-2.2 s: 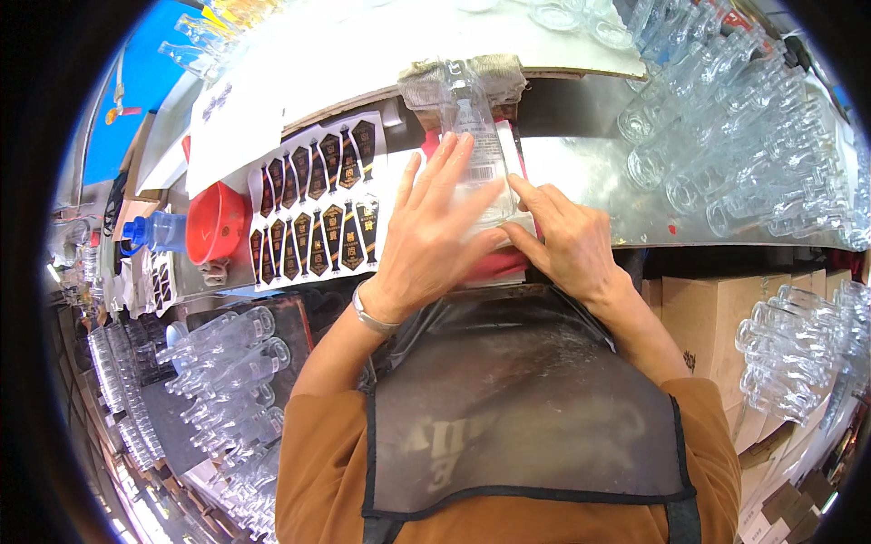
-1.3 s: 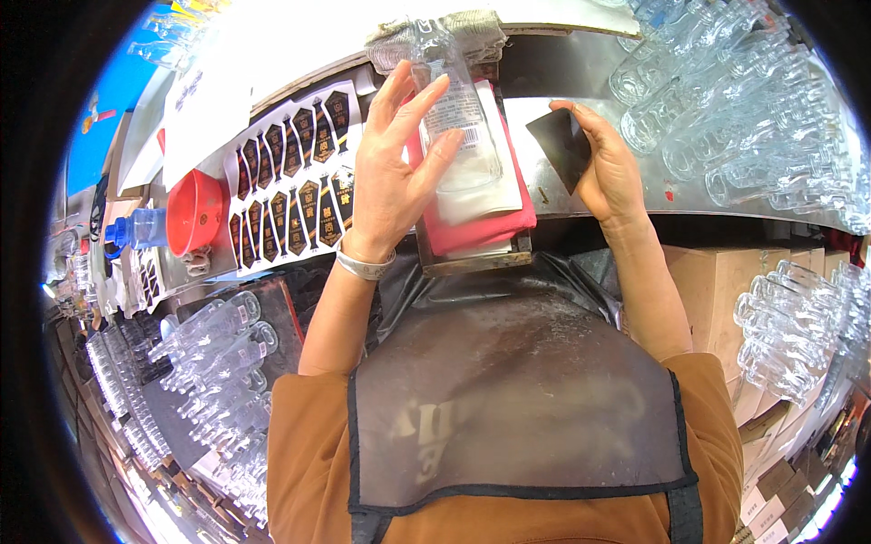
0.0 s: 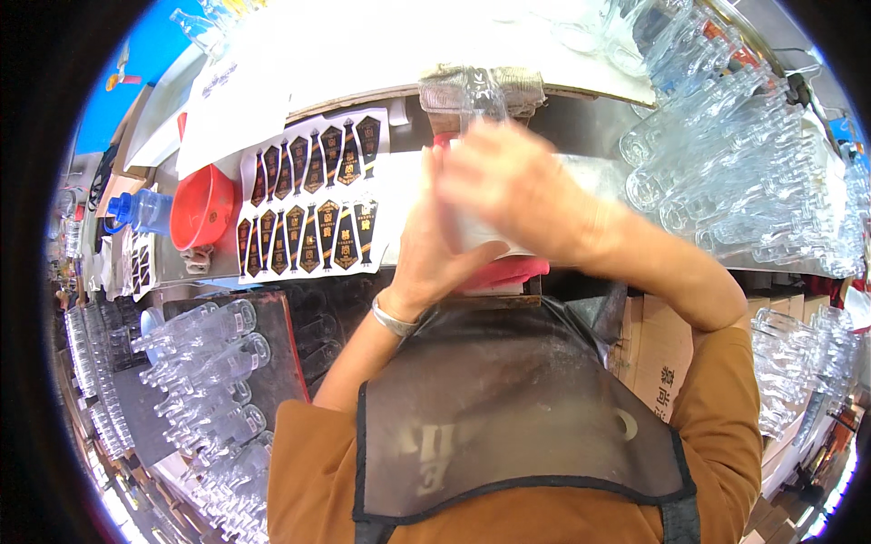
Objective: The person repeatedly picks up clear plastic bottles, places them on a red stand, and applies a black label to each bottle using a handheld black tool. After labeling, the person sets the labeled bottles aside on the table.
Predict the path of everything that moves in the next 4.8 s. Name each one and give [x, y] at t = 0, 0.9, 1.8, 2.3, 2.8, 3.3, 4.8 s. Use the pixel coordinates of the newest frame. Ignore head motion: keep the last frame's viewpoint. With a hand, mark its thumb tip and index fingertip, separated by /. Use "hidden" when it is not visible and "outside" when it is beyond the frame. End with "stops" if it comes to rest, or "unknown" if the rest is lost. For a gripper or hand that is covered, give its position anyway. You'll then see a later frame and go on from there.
clear bottle: [485, 136] [471, 171] [482, 163] [294, 12] outside [331, 13] hidden
clear bottle: hidden hidden outside outside outside outside [485, 164]
black scraper card: [526, 122] [550, 122] [491, 293] [548, 209] [543, 195] [552, 209] [541, 286]
left hand: [498, 238]/[430, 147] [478, 244]/[430, 156] [484, 76]/[447, 38] outside outside outside [484, 249]/[459, 166]
right hand: [472, 202]/[461, 187] [538, 149]/[537, 131] [507, 301]/[495, 282] [562, 211]/[556, 195] [554, 200]/[550, 184] [561, 217]/[558, 193] [517, 217]/[521, 178]

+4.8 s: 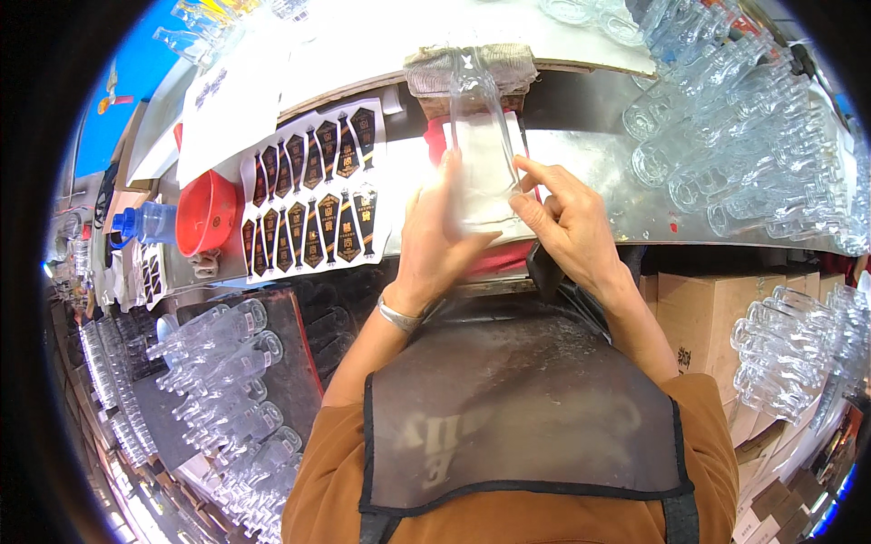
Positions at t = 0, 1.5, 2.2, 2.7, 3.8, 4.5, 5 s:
black scraper card: [544, 269] hidden [549, 242] [552, 236] [554, 246] [578, 156] [500, 98]
black tie-shaped label: [366, 220] [479, 107] [487, 161] [484, 157] [483, 153] [486, 155] [489, 159]
left hand: [486, 233]/[452, 150] [472, 163]/[475, 153] [485, 152]/[480, 95] [482, 151]/[454, 88] [485, 185]/[448, 130] stops
right hand: [515, 198]/[517, 158] [517, 230]/[518, 166] [500, 175]/[510, 130] [507, 167]/[507, 129] [506, 175]/[505, 142] [599, 115]/[575, 121] [514, 91]/[493, 63]

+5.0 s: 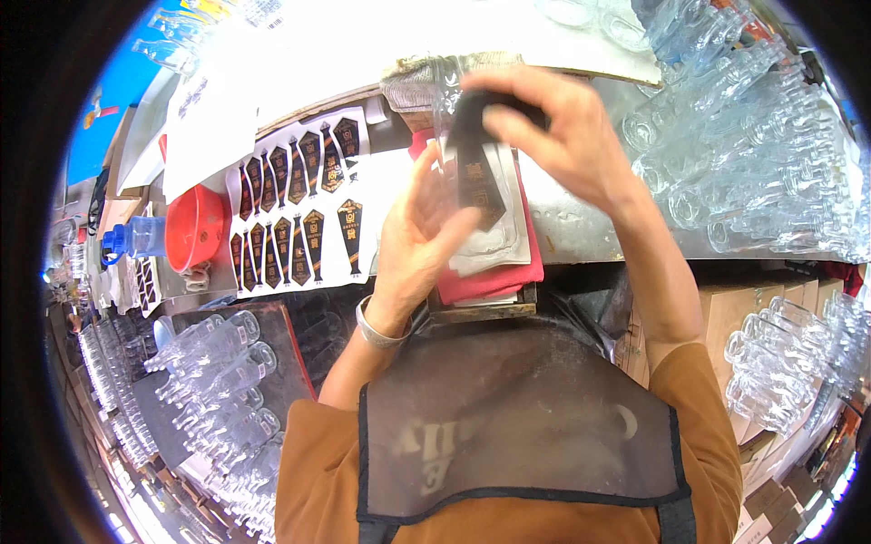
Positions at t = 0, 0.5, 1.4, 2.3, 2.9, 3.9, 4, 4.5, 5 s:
black scraper card: [487, 116] [462, 56] [540, 154] [530, 161] hidden [524, 221] [502, 274] [466, 110] [486, 178]
black tie-shaped label: [476, 177] [483, 174] [470, 186] [478, 179] hidden [465, 170] [466, 175] [481, 179] [489, 195]
left hand: [477, 214]/[435, 146] [481, 214]/[435, 146] [448, 87]/[456, 123] [432, 98]/[468, 116] [491, 280]/[418, 166] [476, 260]/[400, 171] [476, 263]/[398, 174] [482, 260]/[406, 172] [489, 259]/[401, 174]
right hand: [502, 108]/[479, 75] [476, 67]/[455, 45] [535, 92]/[512, 108] [458, 84]/[482, 131] [476, 205]/[454, 194] [528, 230]/[509, 213] [514, 267]/[489, 249] [466, 113]/[447, 77] [487, 169]/[466, 150]

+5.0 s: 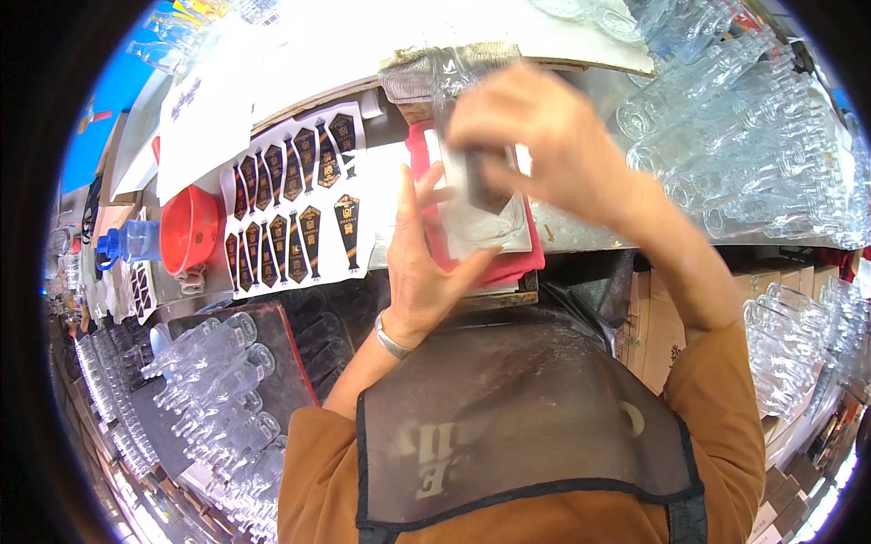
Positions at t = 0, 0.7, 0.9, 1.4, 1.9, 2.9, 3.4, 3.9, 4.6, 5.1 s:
clear bottle: [479, 166] [464, 154] [470, 139] [470, 148] [484, 149] [469, 142] [464, 143] [468, 154] [462, 146] [471, 151]
black scraper card: [487, 163] [558, 225] [566, 258] [579, 250] [589, 243] hidden hidden [563, 245] [539, 236] [558, 158]
black tie-shaped label: [487, 185] [454, 156] [459, 157] [471, 158] [483, 161] [473, 154] hidden hidden hidden hidden
clear barcode label: hidden hidden hidden hidden [175, 113] [276, 130] [470, 152] [474, 167] [467, 157] [476, 159]
left hand: [490, 248]/[401, 162] [499, 239]/[407, 148] [489, 228]/[413, 139] [475, 242]/[437, 170] [209, 99]/[181, 105] [275, 144]/[279, 129] [489, 247]/[495, 193] [462, 176]/[452, 118] unknown
right hand: [488, 155]/[467, 135] [553, 165]/[524, 190] [527, 179]/[498, 191] [520, 219]/[519, 187] [569, 181]/[565, 158] [509, 234]/[512, 161] [501, 235]/[505, 159] [523, 170]/[513, 147] [489, 171]/[492, 137] [573, 138]/[557, 126]

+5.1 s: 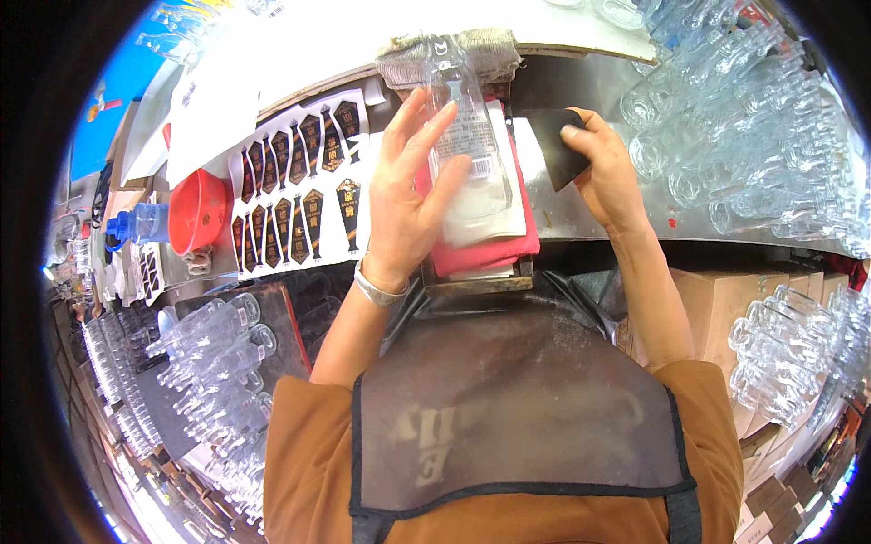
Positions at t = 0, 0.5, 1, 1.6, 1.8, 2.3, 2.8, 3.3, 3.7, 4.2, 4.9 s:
clear bottle: [465, 136] [464, 140] [469, 134] [460, 125] [459, 140] [459, 136] [456, 120] [344, 95] [240, 27] [255, 30] [255, 30]
clear bottle: hidden hidden hidden hidden hidden hidden hidden hidden hidden outside [446, 143]
black scraper card: [555, 144] [500, 86] [465, 138] [423, 209] [494, 84] [473, 182] [439, 233] [554, 185] [549, 172] [538, 158] [531, 206]
clear barcode label: [467, 141] [464, 142] [470, 143] [458, 128] [458, 145] [460, 140] [459, 128] [357, 105] [258, 34] [256, 36] [253, 39]
left hand: [464, 163]/[455, 109] [465, 165]/[437, 99] [484, 216]/[389, 143] [483, 229]/[377, 154] [468, 222]/[381, 149] [470, 227]/[405, 152] [372, 47]/[353, 21] [269, 38]/[240, 14] unknown
right hand: [570, 124]/[555, 112] [512, 78]/[497, 37] [454, 260]/[430, 244] [455, 209]/[439, 202] [487, 93]/[483, 74] [499, 191]/[489, 167] [453, 234]/[439, 216] [566, 185]/[562, 165] [561, 170]/[561, 154] [551, 159]/[554, 142] [477, 184]/[480, 123]

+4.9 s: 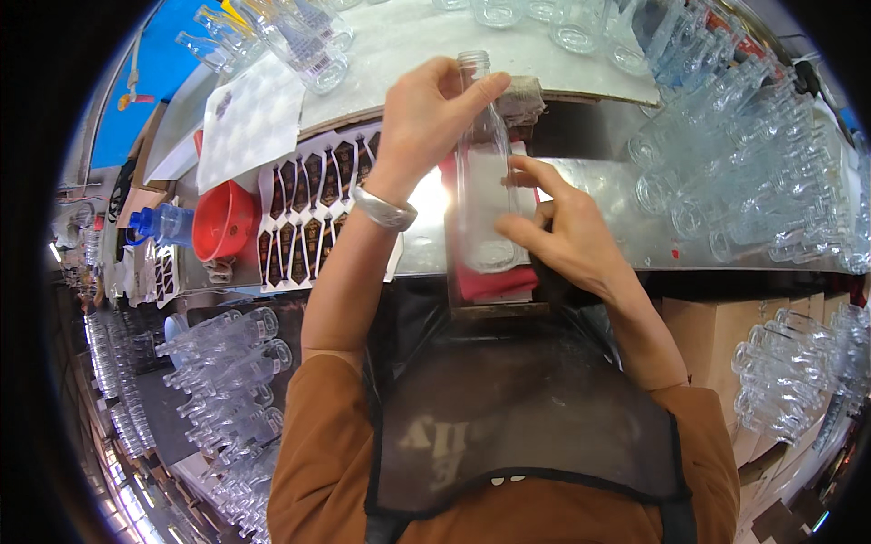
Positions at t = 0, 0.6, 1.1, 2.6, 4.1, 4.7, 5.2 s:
clear bottle: [486, 177] [497, 174] [497, 173] [491, 164] [500, 170] stops
black scraper card: [555, 238] [547, 274] [554, 289] [517, 263] [558, 275] stops
black tie-shaped label: [347, 235] [347, 235] [347, 235] [487, 207] [497, 185] stops
left hand: [502, 82]/[467, 75] [501, 255]/[468, 173] [501, 253]/[465, 171] [345, 198]/[428, 152] [503, 178]/[490, 124] [497, 168]/[483, 111] [502, 192]/[491, 133]
right hand: [511, 214]/[515, 161] [521, 209]/[524, 168] [530, 224]/[537, 186] [501, 199]/[489, 186] [511, 213]/[525, 160] stops

